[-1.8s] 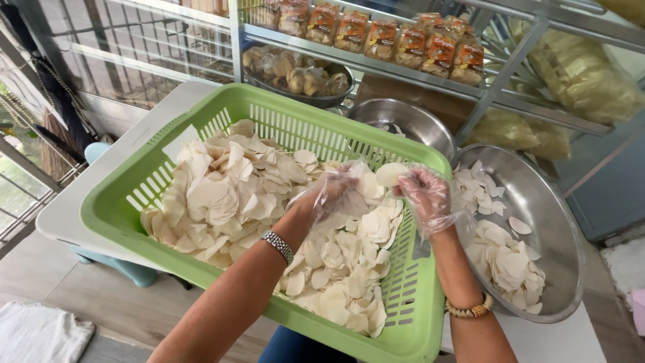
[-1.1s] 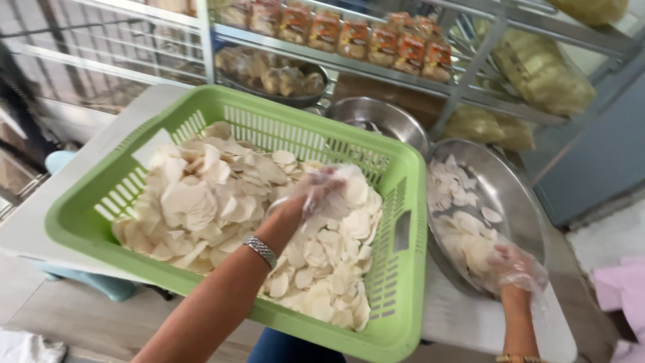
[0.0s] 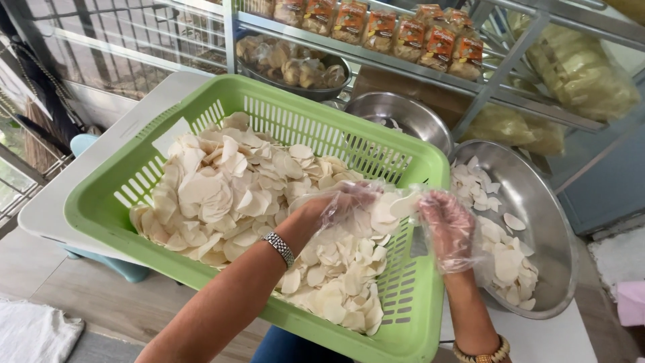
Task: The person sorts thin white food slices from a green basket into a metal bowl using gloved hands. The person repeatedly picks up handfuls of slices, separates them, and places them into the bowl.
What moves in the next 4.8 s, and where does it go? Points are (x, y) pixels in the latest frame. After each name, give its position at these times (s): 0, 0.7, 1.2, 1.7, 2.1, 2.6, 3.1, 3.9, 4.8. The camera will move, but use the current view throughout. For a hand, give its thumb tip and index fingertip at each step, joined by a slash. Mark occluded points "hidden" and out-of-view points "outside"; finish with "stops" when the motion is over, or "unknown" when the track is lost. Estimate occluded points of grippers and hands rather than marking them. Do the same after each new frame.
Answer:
handful of thin white slices: (377, 214) (376, 210) (381, 215) (379, 219) (376, 216) (380, 217) (379, 222) (372, 233) (374, 217)
thin white slice: (404, 206) (500, 265) hidden hidden hidden hidden hidden hidden hidden
thin white slice: hidden hidden hidden (397, 205) (393, 207) (443, 201) hidden hidden hidden
left hand: (388, 202)/(388, 189) (373, 195)/(381, 195) (370, 194)/(378, 196) (374, 188)/(384, 192) (384, 180)/(393, 193) (382, 202)/(387, 194) (381, 207)/(387, 208) (385, 218)/(386, 220) (372, 182)/(383, 200)
right hand: (420, 204)/(426, 195) (505, 267)/(505, 269) (393, 223)/(402, 202) (413, 209)/(422, 200) (399, 216)/(402, 208) (448, 204)/(463, 197) (522, 240)/(508, 228) (394, 231)/(393, 218) (501, 241)/(527, 251)

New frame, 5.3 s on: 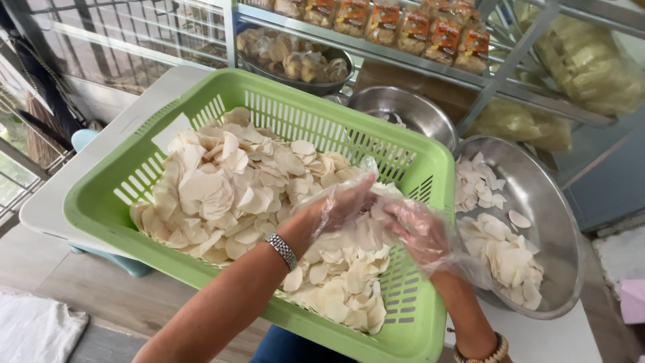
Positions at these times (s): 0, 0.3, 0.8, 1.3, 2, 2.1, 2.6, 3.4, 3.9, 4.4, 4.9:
handful of thin white slices: (371, 224) (383, 227) (385, 229) (385, 229) (373, 223) (376, 223) (383, 227) (373, 219) (369, 224) (369, 225) (375, 223)
thin white slice: hidden (397, 205) (397, 201) (488, 170) hidden hidden hidden hidden hidden hidden hidden
small white slice: hidden hidden hidden hidden hidden (391, 201) (511, 159) hidden hidden hidden hidden
thin white slice: hidden hidden hidden hidden hidden hidden hidden (416, 207) (487, 203) hidden hidden
left hand: (376, 165)/(383, 191) (382, 177)/(394, 199) (412, 195)/(400, 206) (379, 189)/(394, 211) (380, 174)/(380, 190) (380, 178)/(386, 193) (379, 202)/(380, 202) (375, 197)/(379, 193) (370, 221)/(375, 202) (367, 197)/(377, 205) (372, 218)/(382, 197)
right hand: (388, 219)/(393, 198) (406, 217)/(406, 203) (405, 210)/(411, 200) (489, 181)/(500, 167) (384, 212)/(381, 199) (391, 203)/(389, 194) (490, 164)/(506, 156) (427, 209)/(430, 197) (499, 207)/(507, 200) (479, 173)/(483, 170) (386, 226)/(394, 208)

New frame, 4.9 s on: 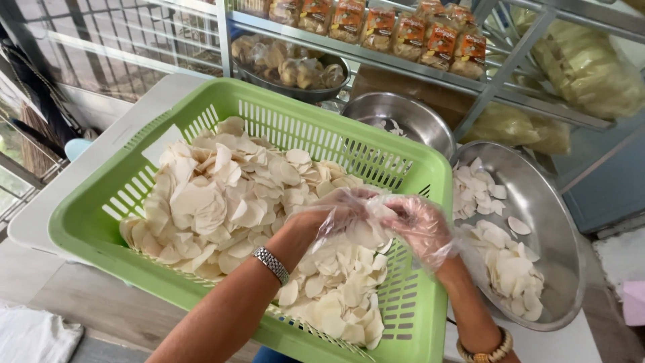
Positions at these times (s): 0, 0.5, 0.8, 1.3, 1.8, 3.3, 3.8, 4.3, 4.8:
thin white slice: hidden hidden (388, 208) (385, 208) (384, 205) (524, 252) hidden hidden hidden
thin white slice: hidden hidden hidden hidden hidden hidden hidden (381, 205) (418, 211)
left hand: (364, 219)/(373, 199) (364, 215)/(374, 200) (359, 205)/(368, 198) (360, 203)/(370, 197) (362, 206)/(367, 201) (360, 206)/(368, 201) (367, 209)/(369, 208) (373, 212)/(379, 205) (371, 213)/(376, 208)
right hand: (376, 227)/(384, 209) (396, 218)/(395, 208) (396, 211)/(401, 194) (383, 219)/(386, 206) (385, 217)/(393, 195) (529, 256)/(534, 253) (509, 245)/(542, 253) (381, 221)/(389, 207) (421, 213)/(425, 206)

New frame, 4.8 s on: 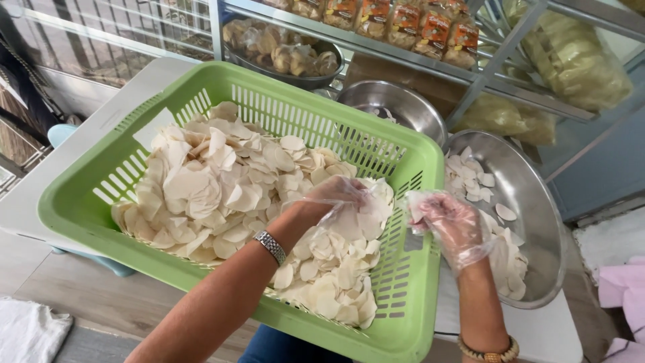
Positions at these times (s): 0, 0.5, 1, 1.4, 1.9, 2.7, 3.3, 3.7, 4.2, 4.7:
handful of thin white slices: (359, 216) (359, 217) (356, 221) (357, 219) (360, 213) (347, 207) (343, 216) (338, 218) (353, 220) (353, 221)
thin white slice: (414, 206) (490, 255) hidden hidden hidden hidden hidden hidden hidden hidden
thin white slice: hidden hidden hidden (386, 208) (384, 214) (457, 216) (490, 201) hidden hidden hidden
left hand: (366, 207)/(371, 203) (364, 196)/(363, 204) (374, 203)/(375, 200) (370, 206)/(375, 200) (378, 201)/(375, 196) (368, 193)/(367, 189) (361, 203)/(361, 209) (355, 209)/(351, 206) (371, 192)/(374, 194) (378, 191)/(378, 191)
right hand: (417, 208)/(421, 200) (533, 229)/(530, 233) (369, 233)/(370, 206) (397, 213)/(402, 205) (387, 218)/(389, 210) (467, 224)/(474, 217) (497, 207)/(506, 201) (481, 179)/(488, 169) (360, 238)/(369, 218) (382, 221)/(380, 210)

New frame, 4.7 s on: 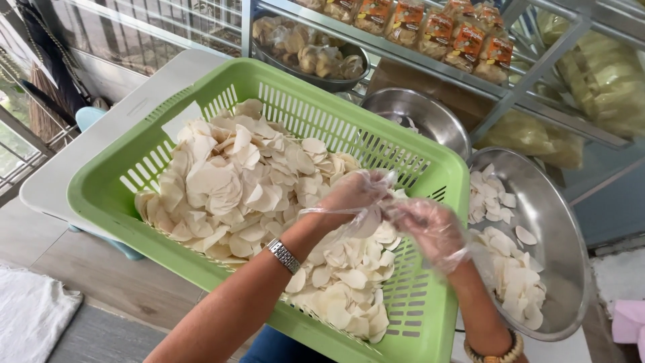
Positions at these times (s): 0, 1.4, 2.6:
left hand: (393, 190)/(392, 190) (372, 183)/(352, 172) (375, 180)/(358, 181)
right hand: (393, 219)/(393, 209) (388, 204)/(411, 203) (396, 244)/(397, 218)

